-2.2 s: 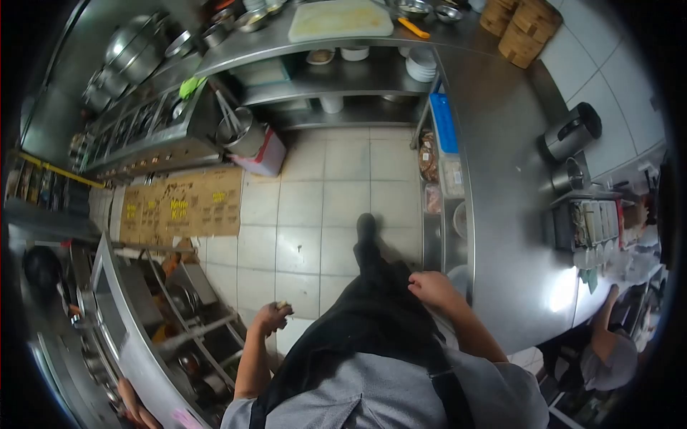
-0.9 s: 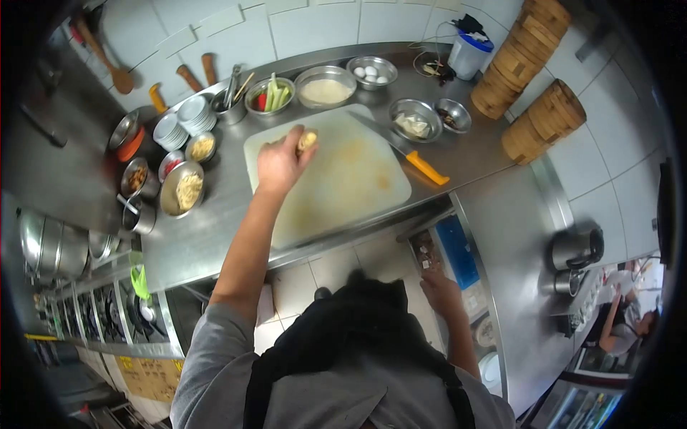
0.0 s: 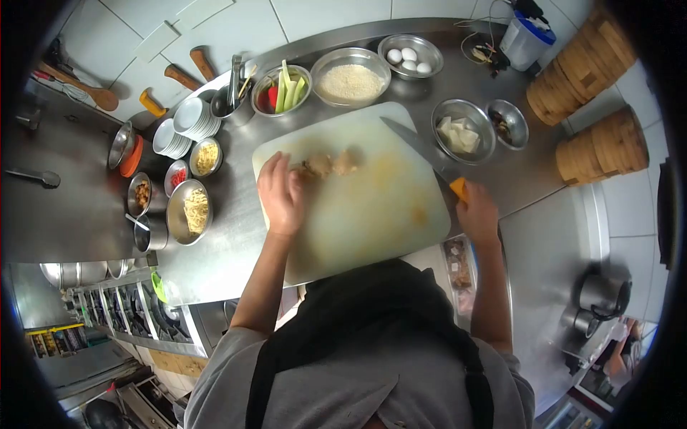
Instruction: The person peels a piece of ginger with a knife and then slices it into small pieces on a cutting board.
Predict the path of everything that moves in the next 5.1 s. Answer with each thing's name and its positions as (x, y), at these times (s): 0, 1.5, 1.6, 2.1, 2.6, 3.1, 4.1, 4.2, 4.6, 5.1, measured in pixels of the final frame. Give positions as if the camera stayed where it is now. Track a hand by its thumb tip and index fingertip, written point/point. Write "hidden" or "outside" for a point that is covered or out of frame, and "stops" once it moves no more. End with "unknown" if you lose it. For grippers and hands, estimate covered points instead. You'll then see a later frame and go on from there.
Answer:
chef's knife with orange handle: (435, 161) (402, 241) (401, 241) (403, 242) (403, 236) (394, 230) (408, 235) (408, 235) (403, 226) (424, 225)
small piece of ginger: (346, 163) (341, 193) (341, 195) (341, 198) (357, 206) (360, 209) (353, 199) (354, 199) (370, 219) (368, 210)
left hand: (291, 168)/(281, 150) (328, 189)/(345, 186) (326, 190)/(342, 185) (327, 191)/(345, 185) (344, 199)/(361, 200) (351, 206)/(360, 202) (357, 210)/(352, 188) (358, 212)/(353, 190) (367, 229)/(364, 206) (377, 230)/(387, 186)
right hand: (462, 199)/(467, 181) (436, 287)/(440, 261) (435, 285)/(439, 261) (437, 285)/(441, 261) (433, 281)/(438, 256) (424, 269)/(428, 246) (441, 279)/(444, 258) (442, 280)/(446, 258) (430, 266)/(435, 245) (453, 267)/(463, 243)

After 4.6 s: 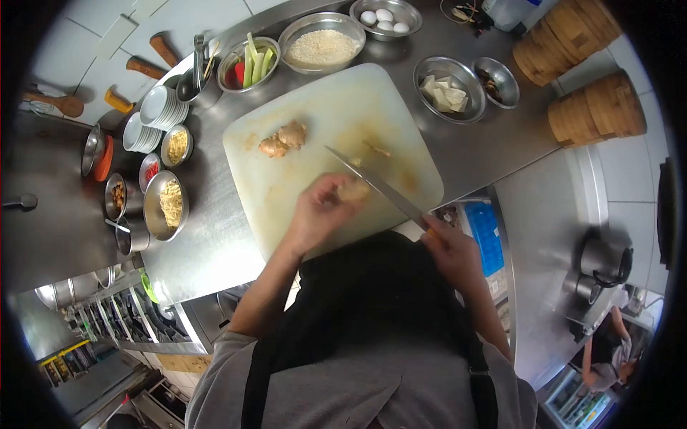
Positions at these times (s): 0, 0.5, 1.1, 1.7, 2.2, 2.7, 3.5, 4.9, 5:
chef's knife with orange handle: (391, 194) (415, 192) (395, 209) (380, 201) (378, 202) (382, 205) (381, 186) (384, 207) (385, 207)
small piece of ginger: (353, 190) (350, 180) (345, 165) (336, 169) (326, 160) (330, 162) (328, 177) stops
left hand: (351, 202)/(346, 176) (363, 201)/(369, 152) (341, 178)/(339, 153) (321, 167)/(335, 150) (314, 164)/(328, 149) (315, 167)/(330, 156) (334, 191)/(329, 166) (329, 192)/(323, 173) (331, 191)/(324, 173)
right hand: (425, 237)/(428, 213) (451, 237)/(459, 209) (436, 263)/(440, 235) (423, 254)/(429, 223) (421, 253)/(427, 222) (425, 253)/(432, 222) (418, 234)/(422, 208) (430, 251)/(433, 222) (431, 252)/(434, 223)

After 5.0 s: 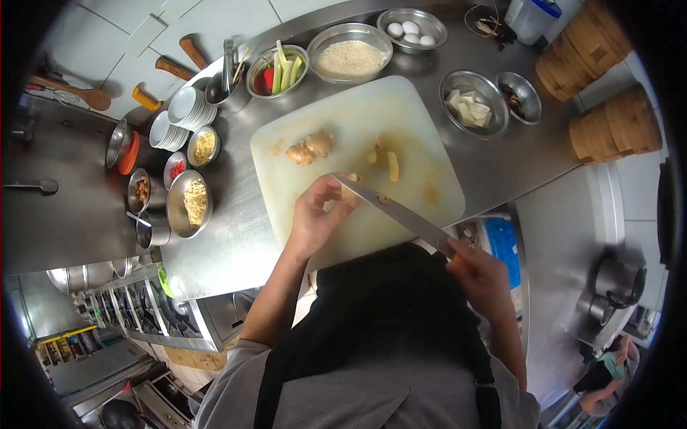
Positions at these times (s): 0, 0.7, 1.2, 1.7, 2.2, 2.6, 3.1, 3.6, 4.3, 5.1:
chef's knife with orange handle: (408, 219) (407, 194) (398, 214) (396, 220) (396, 221) (397, 218) (395, 214) (405, 199) (400, 216) (401, 222)
small piece of ginger: (350, 187) (359, 194) (341, 171) (339, 175) (339, 177) (339, 175) (341, 171) (361, 190) (353, 189) (332, 177)
left hand: (355, 200)/(350, 182) (362, 209)/(359, 183) (327, 177)/(346, 161) (329, 181)/(346, 172) (327, 182)/(345, 173) (327, 179)/(345, 177) (329, 174)/(348, 166) (347, 185)/(367, 176) (337, 183)/(351, 173) (322, 179)/(335, 167)
right hand: (450, 265)/(454, 237) (438, 237)/(441, 214) (438, 263)/(443, 235) (438, 268)/(444, 238) (439, 268)/(445, 239) (438, 267)/(445, 238) (433, 262)/(440, 232) (440, 251)/(447, 222) (439, 263)/(446, 233) (443, 272)/(450, 240)

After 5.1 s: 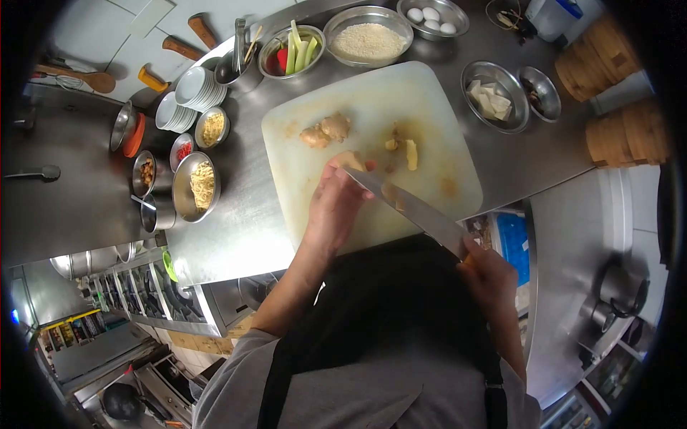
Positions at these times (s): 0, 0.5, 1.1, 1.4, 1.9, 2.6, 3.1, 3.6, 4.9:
chef's knife with orange handle: (419, 213) (421, 215) (421, 192) (422, 207) (423, 218) (414, 212) (416, 213) (427, 192) (480, 183)
small piece of ginger: (350, 163) (356, 166) (370, 184) (366, 173) (359, 170) (362, 179) (355, 172) (381, 198) (421, 193)
left hand: (339, 164)/(353, 152) (349, 168)/(362, 156) (363, 182)/(372, 164) (355, 170)/(366, 154) (351, 173)/(355, 162) (356, 184)/(356, 175) (357, 184)/(352, 160) (381, 210)/(376, 178) (416, 204)/(411, 147)
right hand: (458, 267)/(468, 235) (460, 265)/(468, 235) (454, 245)/(464, 217) (457, 258)/(465, 230) (460, 267)/(469, 237) (451, 258)/(460, 229) (454, 262)/(463, 233) (455, 245)/(466, 216) (509, 244)/(524, 217)

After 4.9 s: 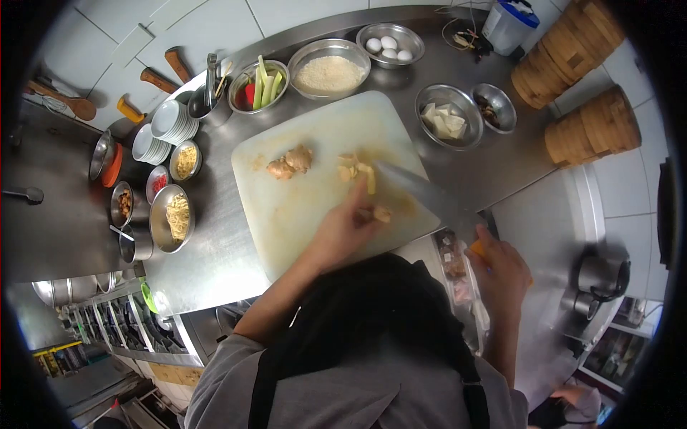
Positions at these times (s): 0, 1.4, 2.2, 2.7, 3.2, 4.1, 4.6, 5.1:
chef's knife with orange handle: (435, 199) (386, 222) (384, 223) (380, 214) (377, 215) (367, 194) (389, 224) (387, 223)
small piece of ginger: (380, 214) (337, 180) (334, 179) (340, 189) (341, 187) (341, 199) (324, 190) (332, 196)
left hand: (376, 225)/(368, 172) (321, 186)/(339, 180) (323, 189)/(328, 171) (336, 198)/(339, 175) (338, 196)/(339, 175) (344, 207)/(342, 186) (327, 197)/(329, 185) (334, 204)/(334, 187)
right hand: (469, 252)/(480, 225) (428, 269)/(435, 240) (425, 269)/(432, 240) (414, 259)/(422, 231) (415, 260)/(423, 232) (402, 234)/(407, 209) (426, 264)/(432, 238) (423, 261)/(429, 236)

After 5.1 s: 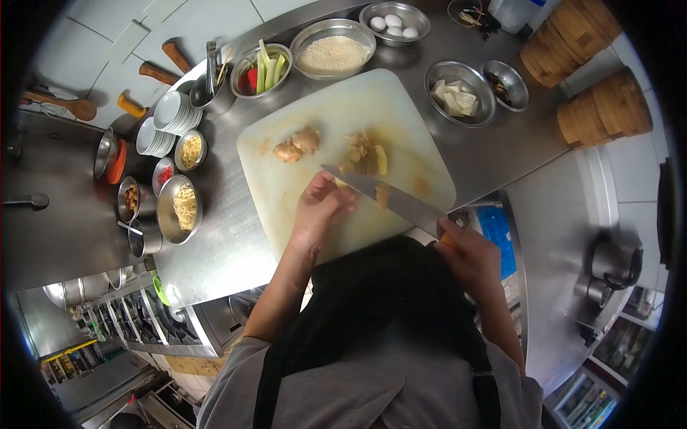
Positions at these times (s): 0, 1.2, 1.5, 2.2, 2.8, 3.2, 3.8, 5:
chef's knife with orange handle: (399, 204) (399, 204) (399, 208) (391, 205) (386, 200) (376, 182) (407, 195) (448, 166)
small piece of ginger: (341, 177) (321, 163) (320, 162) (323, 169) (328, 176) (336, 185) (289, 196) hidden
left hand: (344, 186)/(343, 167) (315, 167)/(321, 149) (311, 165)/(322, 149) (312, 169)/(328, 157) (322, 176)/(331, 160) (332, 190)/(332, 166) (379, 171)/(352, 123) (319, 143)/(307, 123)
right hand: (438, 243)/(444, 217) (439, 249)/(447, 221) (439, 251)/(447, 222) (431, 250)/(438, 222) (426, 246)/(433, 218) (412, 227)/(417, 204) (433, 235)/(439, 207) (462, 228)/(471, 208)

